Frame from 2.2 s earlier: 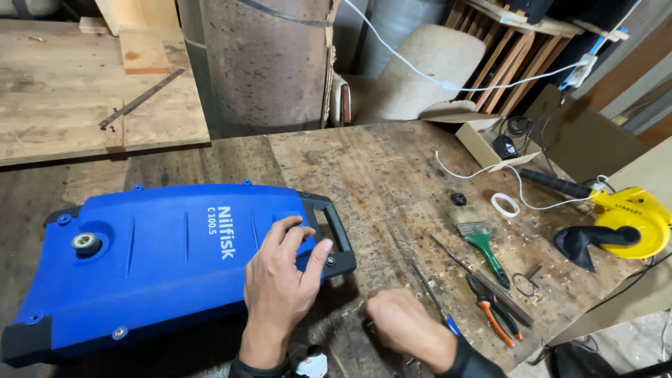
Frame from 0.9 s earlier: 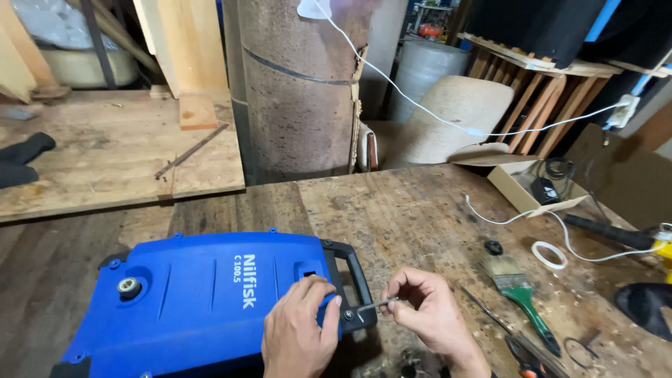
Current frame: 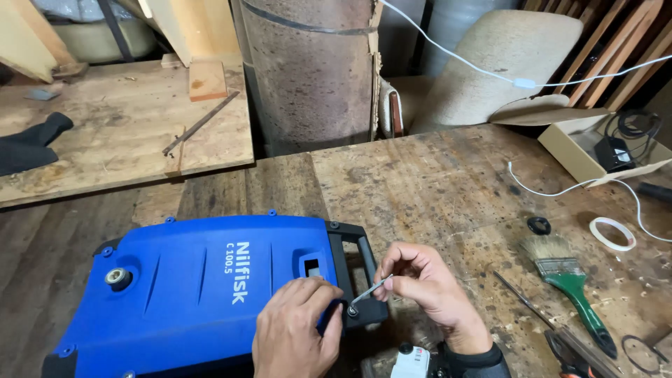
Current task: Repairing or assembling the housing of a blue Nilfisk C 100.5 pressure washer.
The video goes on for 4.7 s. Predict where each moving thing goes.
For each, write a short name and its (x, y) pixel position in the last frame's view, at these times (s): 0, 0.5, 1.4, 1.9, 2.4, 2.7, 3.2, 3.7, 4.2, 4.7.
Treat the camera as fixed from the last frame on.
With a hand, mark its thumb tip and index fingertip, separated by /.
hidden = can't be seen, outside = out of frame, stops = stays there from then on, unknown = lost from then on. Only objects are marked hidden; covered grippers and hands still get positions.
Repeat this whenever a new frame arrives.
blue Nilfisk pressure washer: (202, 294) (197, 297) (203, 293) (210, 283) (216, 284) (218, 268) (220, 258) stops
silver hex key: (373, 289) (369, 295) (371, 292) (368, 285) (368, 287) (363, 287) (355, 281) (359, 270) stops
left hand: (338, 309)/(336, 296) (336, 312)/(333, 300) (299, 358)/(272, 274) (278, 343)/(289, 276) (277, 338)/(287, 260) (271, 327)/(284, 255) (310, 319)/(297, 261) (338, 315)/(329, 265) (341, 320)/(335, 269) (346, 323)/(342, 269)
right hand: (385, 281)/(387, 278) (386, 288)/(386, 283) (390, 288)/(387, 284) (387, 281)/(383, 277) (380, 278)/(377, 280) (382, 282)/(378, 282) (374, 281)/(366, 276) (380, 272)/(379, 268) stops

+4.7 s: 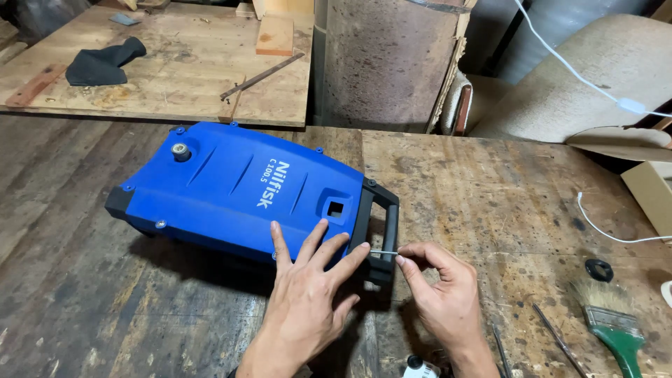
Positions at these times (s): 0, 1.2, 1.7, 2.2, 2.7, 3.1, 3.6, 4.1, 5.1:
silver hex key: (385, 252) (375, 243) (355, 239) (361, 244) (367, 253) (376, 259) (391, 238) (358, 241) (361, 235)
left hand: (354, 301)/(366, 244) (357, 302)/(364, 246) (355, 301)/(365, 263) (350, 297)/(352, 266) (350, 300)/(354, 265) (349, 299)/(352, 267) stops
right hand: (402, 260)/(403, 252) (384, 268)/(387, 235) (371, 280)/(365, 253) (376, 280)/(373, 260) (369, 289)/(371, 276) (396, 279)/(398, 266) (395, 247)/(399, 236) (370, 252)/(370, 240) (373, 247)/(374, 237)

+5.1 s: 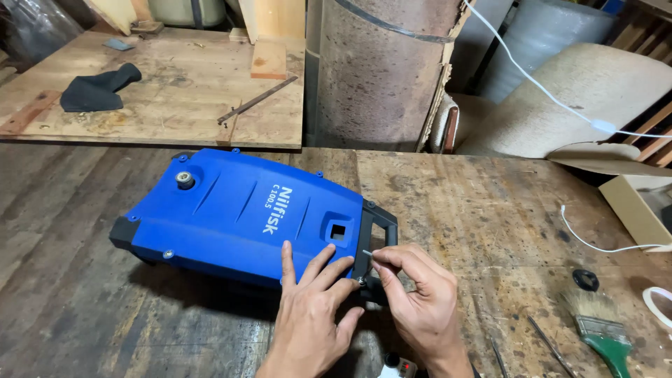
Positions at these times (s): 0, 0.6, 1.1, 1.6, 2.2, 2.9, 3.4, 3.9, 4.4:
blue Nilfisk pressure washer: (250, 220) (240, 214) (239, 214) (236, 218) (238, 219) (241, 211) stops
silver hex key: (370, 254) (353, 251) (349, 253) hidden hidden hidden (363, 264) (355, 262) (357, 254)
left hand: (360, 314)/(356, 287) (347, 309)/(344, 282) (344, 300)/(346, 281) (351, 318)/(358, 284) (342, 315)/(347, 294) (340, 293)/(346, 280) (343, 297)/(345, 275) (348, 300)/(352, 274) (350, 299)/(359, 273)
right hand: (381, 265)/(382, 255) (368, 271)/(366, 253) (369, 279)/(359, 253) (369, 280)/(355, 256) (349, 285)/(352, 262) (353, 278)/(355, 261) (366, 277)/(362, 253) (364, 261)/(358, 252) (351, 264)/(360, 249)

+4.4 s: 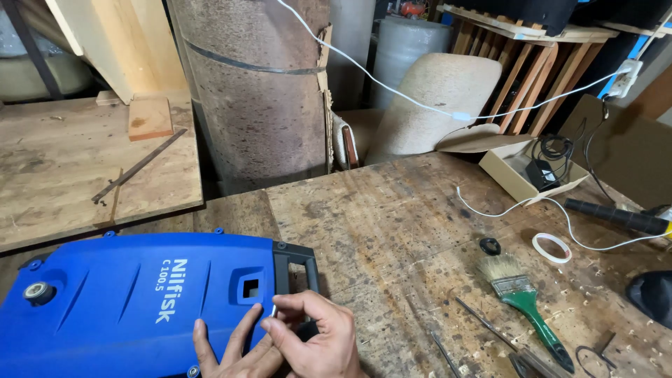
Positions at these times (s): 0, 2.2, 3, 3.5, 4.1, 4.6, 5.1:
blue Nilfisk pressure washer: (136, 307) (137, 303) (139, 293) (142, 299) (148, 314) (139, 319) (150, 318)
silver hex key: (274, 311) (273, 316) (290, 309) hidden hidden (299, 303) (295, 311)
left hand: (288, 354)/(291, 323) (264, 367)/(259, 329) (191, 326)/(221, 321) unknown
right hand: (269, 323)/(277, 304) (282, 324)/(274, 310) (276, 323)/(298, 303) (275, 326)/(286, 289) (295, 329)/(286, 295) (296, 312)/(293, 289) (299, 319)/(285, 324)

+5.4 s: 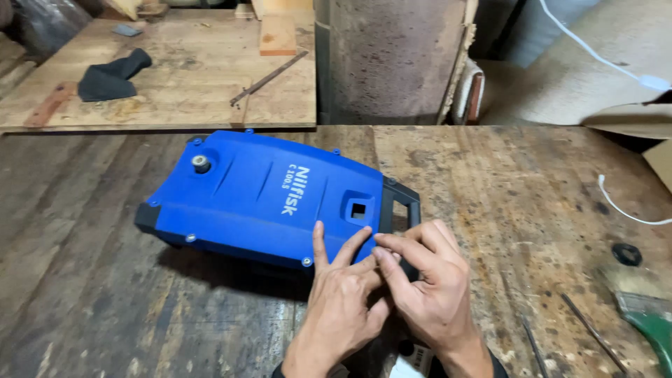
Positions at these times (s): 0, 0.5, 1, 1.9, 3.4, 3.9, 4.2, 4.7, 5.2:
silver hex key: (385, 240) (380, 246) (391, 246) (392, 243) (391, 242) (388, 241) (382, 247) (351, 262) (375, 283)
left hand: (385, 295)/(389, 281) (386, 295)/(385, 286) (385, 296)/(391, 272) (388, 300)/(393, 273) (384, 295)/(393, 267) (393, 302)/(398, 259) (391, 301)/(391, 275) (372, 300)/(371, 298) (381, 305)/(382, 294)
right hand: (379, 256)/(380, 237) (385, 255)/(386, 234) (393, 255)/(396, 231) (382, 249)/(389, 236) (386, 251)/(391, 234) (398, 237)/(393, 224) (391, 239)/(390, 233) (367, 268)/(372, 250) (392, 289)/(375, 272)

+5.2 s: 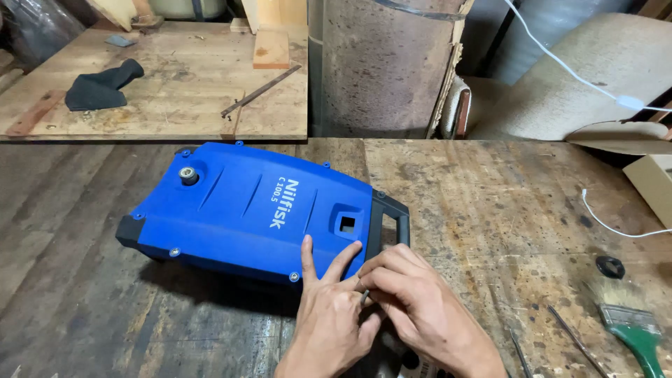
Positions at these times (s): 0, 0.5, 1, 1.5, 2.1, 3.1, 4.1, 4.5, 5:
silver hex key: (365, 295) (409, 258) (395, 262) (389, 268) (384, 262) (363, 258) (373, 294) (379, 272) (379, 268)
left hand: (373, 317)/(373, 306) (382, 321)/(381, 281) (367, 290)/(365, 261) (370, 299)/(371, 270) (376, 310)/(370, 274) (352, 275)/(352, 246) (378, 304)/(372, 282) (372, 301)/(372, 280) (372, 298)/(371, 278)
right hand: (382, 301)/(365, 284) (417, 266)/(420, 253) (407, 270)/(408, 258) (400, 276)/(401, 261) (400, 267)/(396, 251) (387, 273)/(371, 254) (379, 283)/(379, 270) (389, 290)/(381, 268) (392, 275)/(384, 259)

